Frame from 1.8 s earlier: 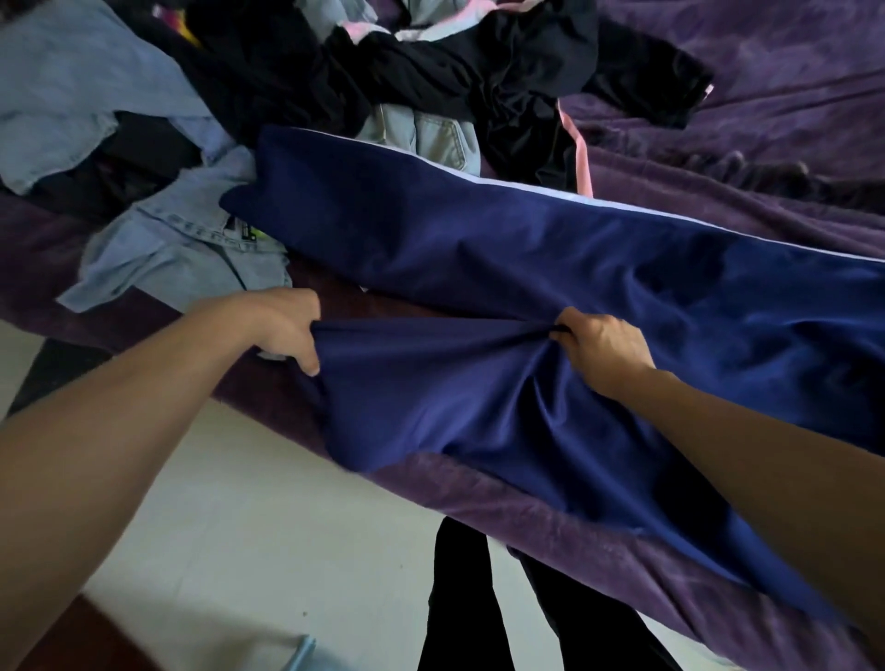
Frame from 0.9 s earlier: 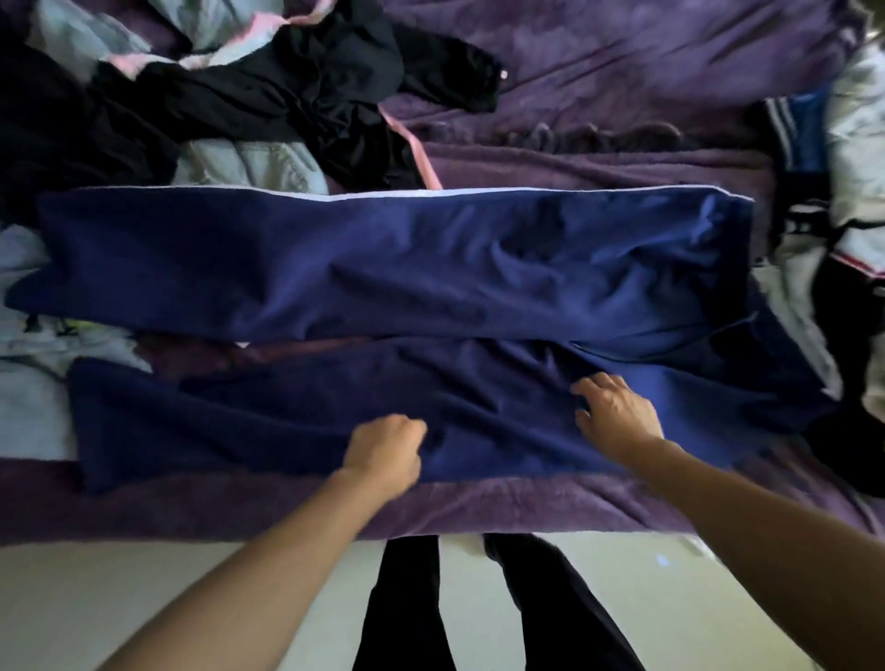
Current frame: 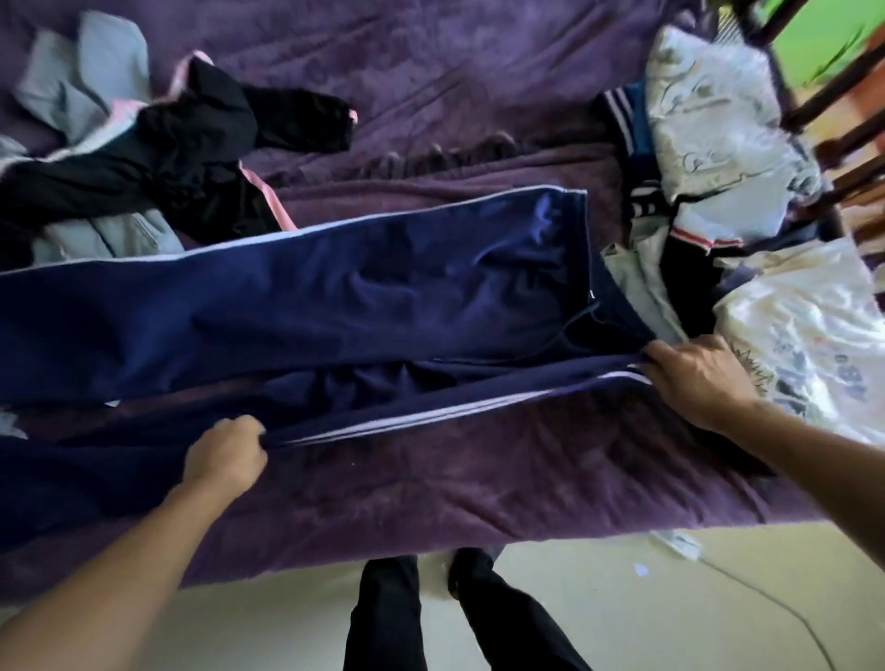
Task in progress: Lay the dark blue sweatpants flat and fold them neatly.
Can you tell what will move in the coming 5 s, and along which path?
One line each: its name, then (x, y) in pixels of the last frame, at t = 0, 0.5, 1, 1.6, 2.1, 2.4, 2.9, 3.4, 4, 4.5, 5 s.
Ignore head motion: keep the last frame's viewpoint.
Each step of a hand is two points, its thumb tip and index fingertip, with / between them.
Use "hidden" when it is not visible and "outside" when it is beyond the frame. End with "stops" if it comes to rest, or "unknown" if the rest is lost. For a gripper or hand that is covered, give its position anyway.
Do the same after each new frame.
dark blue sweatpants with white stripes: (304, 353) (330, 297) (326, 299) (262, 314) (196, 304) (212, 307) (248, 281) (363, 287) (371, 298) (352, 275) (301, 306)
left hand: (250, 447)/(261, 437) (205, 256)/(215, 248) (183, 382)/(180, 374) (29, 511)/(22, 504) outside outside (55, 266)/(45, 254) (160, 315)/(145, 299) (320, 321)/(312, 303) (311, 323)/(305, 309) (256, 354)/(253, 334)
right hand: (648, 360)/(663, 364) (560, 190)/(575, 181) (404, 303)/(400, 286) (160, 352)/(205, 335) (75, 244)/(105, 224) (122, 355)/(115, 312) (218, 305)/(231, 272) (343, 326)/(354, 295) (578, 240)/(633, 227) (532, 203)/(570, 210) (315, 315)/(346, 286)

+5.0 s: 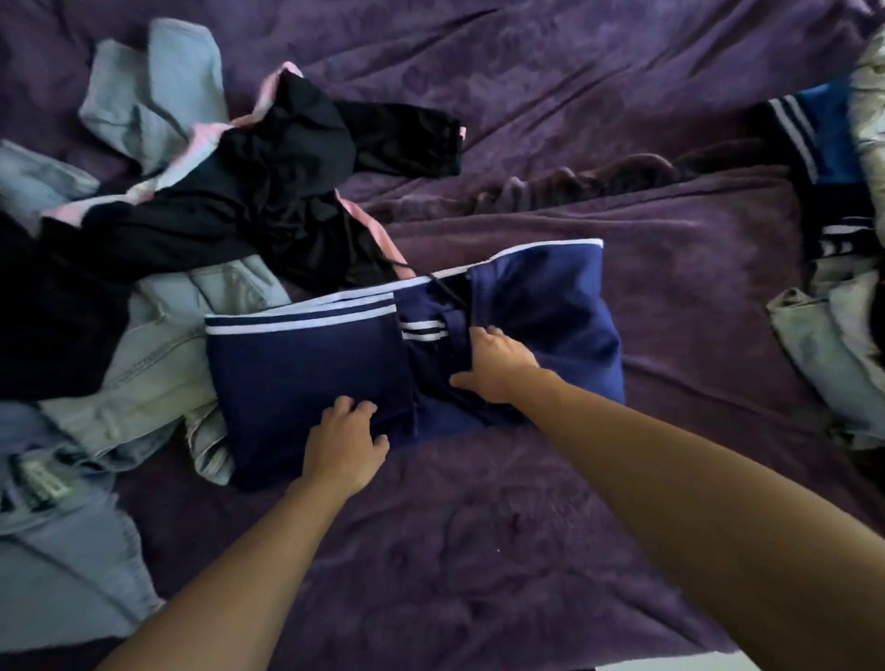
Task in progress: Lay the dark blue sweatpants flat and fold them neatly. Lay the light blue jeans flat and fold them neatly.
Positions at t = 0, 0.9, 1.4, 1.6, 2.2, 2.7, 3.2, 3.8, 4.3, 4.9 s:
dark blue sweatpants with white stripes: (429, 367) (327, 367) (305, 383) (319, 379) (316, 398) (356, 449) (860, 446) outside outside outside
left hand: (384, 428)/(373, 399) (263, 431)/(266, 415) (206, 401)/(191, 385) (276, 363)/(240, 328) (275, 403)/(238, 367) (302, 430)/(310, 381) (710, 363)/(700, 308) outside outside (796, 454)/(759, 447)
right hand: (451, 381)/(476, 341) (350, 340)/(363, 288) (352, 364)/(350, 346) (379, 374)/(400, 330) (384, 383)/(421, 337) (423, 418)/(432, 371) (863, 406)/outside outside outside outside/(875, 342)

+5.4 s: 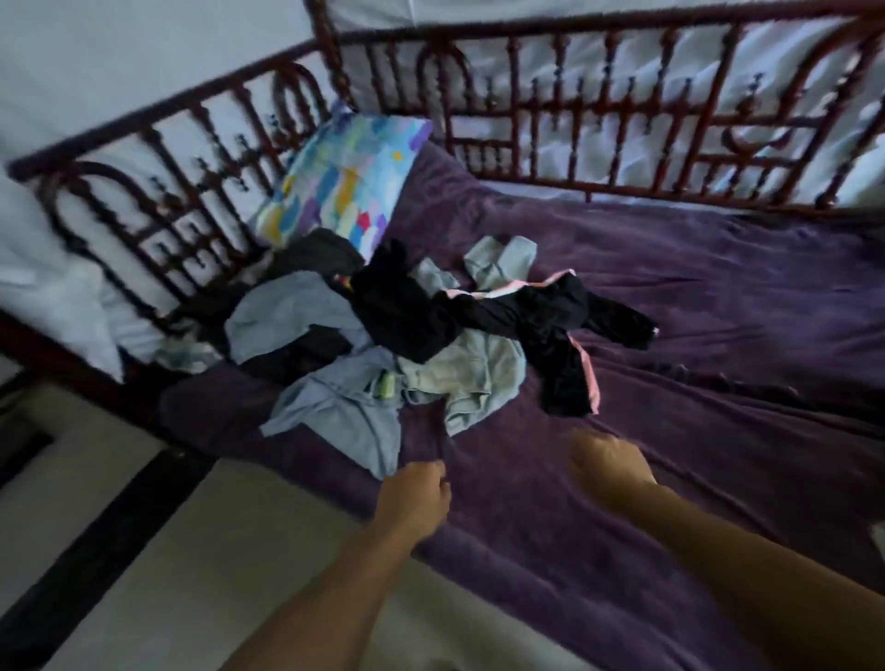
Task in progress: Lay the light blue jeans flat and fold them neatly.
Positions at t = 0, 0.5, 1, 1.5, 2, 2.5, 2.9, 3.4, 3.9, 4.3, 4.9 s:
light blue jeans with green tag: (332, 387) (332, 387) (332, 387) (346, 380) (352, 329) (290, 282) (218, 300) (148, 318) (55, 220) (328, 311) (588, 424)
left hand: (449, 476)/(443, 477) (237, 441)/(236, 445) (269, 409)/(271, 413) (310, 395)/(316, 384) (345, 303)/(345, 295) (201, 163)/(197, 184) (38, 212)/(11, 206) outside outside (224, 21)/(244, 7) (658, 258)/(669, 269)
right hand: (563, 456)/(566, 445) (348, 392)/(348, 383) (363, 384)/(364, 373) (375, 373)/(376, 374) (356, 269)/(356, 272) (344, 317)/(360, 286) (308, 214)/(296, 220) (201, 37)/(230, 61) outside (414, 242)/(441, 231) (768, 474)/(791, 496)

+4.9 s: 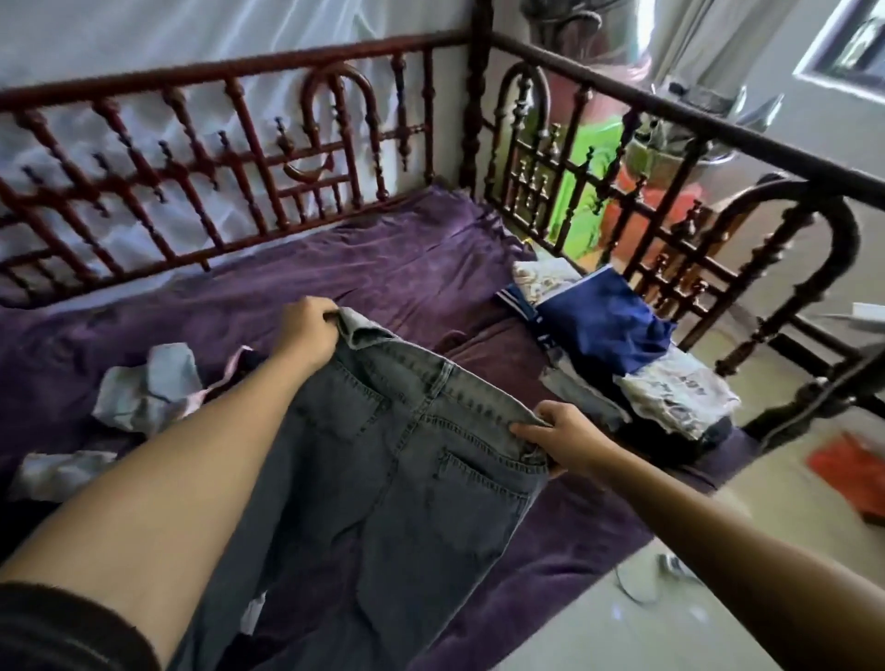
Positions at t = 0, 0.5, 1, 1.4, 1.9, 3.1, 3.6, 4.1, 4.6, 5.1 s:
light blue jeans with green tag: (380, 498) (524, 473) (490, 499) (490, 499) (451, 538) (425, 490) (408, 493) (402, 501) (428, 494) (428, 494)
left hand: (323, 321)/(339, 323) (526, 332)/(534, 334) (496, 408)/(492, 404) (383, 557)/(371, 551) outside (297, 654)/(291, 655) (210, 618)/(169, 641) (213, 640)/(188, 652) (381, 587)/(383, 589) (537, 571)/(523, 533)
right hand: (510, 431)/(529, 435) (633, 415)/(649, 416) (583, 420)/(582, 416) (473, 451)/(465, 447) (388, 518)/(390, 511) (389, 548)/(413, 542) (388, 510)/(382, 499) (406, 554)/(408, 545) (478, 526)/(475, 519) (611, 490)/(581, 454)

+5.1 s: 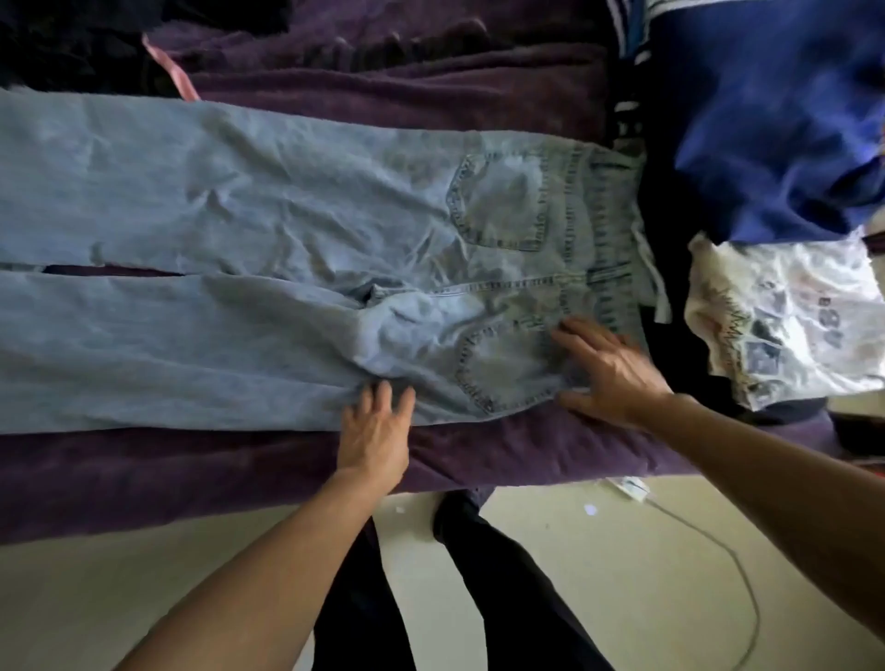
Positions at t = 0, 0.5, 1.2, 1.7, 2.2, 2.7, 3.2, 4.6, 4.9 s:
light blue jeans with green tag: (325, 277) (319, 284) (316, 237) (322, 232) (322, 232) (322, 232) (322, 232) (163, 172) (298, 187)
left hand: (393, 437)/(405, 384) (353, 447)/(366, 443) (248, 279)/(261, 267) (286, 179)/(277, 150) (240, 278)/(210, 222) (84, 294)/(79, 272) (22, 416)/(17, 356) outside (165, 191)/(170, 171)
right hand: (558, 398)/(552, 329) (585, 411)/(563, 377) (597, 297)/(587, 294) (530, 199)/(524, 175) (478, 212)/(486, 162) (435, 238)/(434, 208) (215, 275)/(193, 245) (101, 206)/(133, 175) (274, 222)/(308, 210)

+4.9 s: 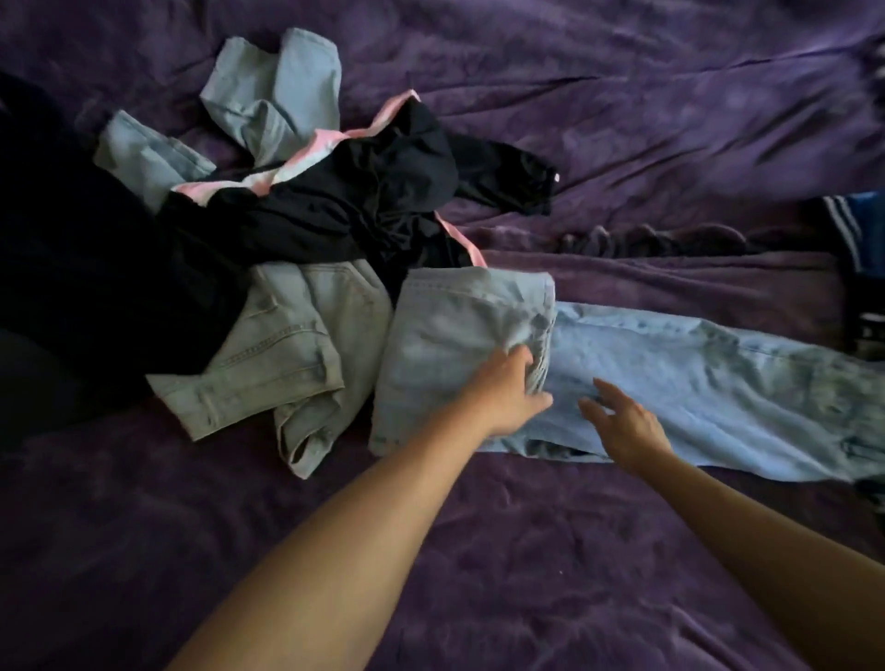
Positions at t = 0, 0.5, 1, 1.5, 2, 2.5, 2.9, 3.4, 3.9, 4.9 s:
light blue jeans with green tag: (608, 374) (625, 388) (636, 387) (592, 376) (539, 378) (555, 378) (468, 369) (471, 370) (636, 412) outside
left hand: (546, 392)/(525, 363) (625, 424)/(608, 399) (678, 451)/(663, 411) (566, 434)/(552, 422) (569, 449)/(568, 403) (423, 412)/(422, 402) (375, 367)/(367, 360) (439, 366)/(417, 326) (586, 398)/(568, 356) outside
right hand: (579, 401)/(592, 383) (812, 420)/(813, 408) (842, 399)/(855, 403) (683, 364)/(686, 330) (689, 394)/(718, 380) (613, 358)/(626, 351) (488, 373)/(490, 349) (497, 372)/(517, 336) (682, 412)/(687, 363) outside

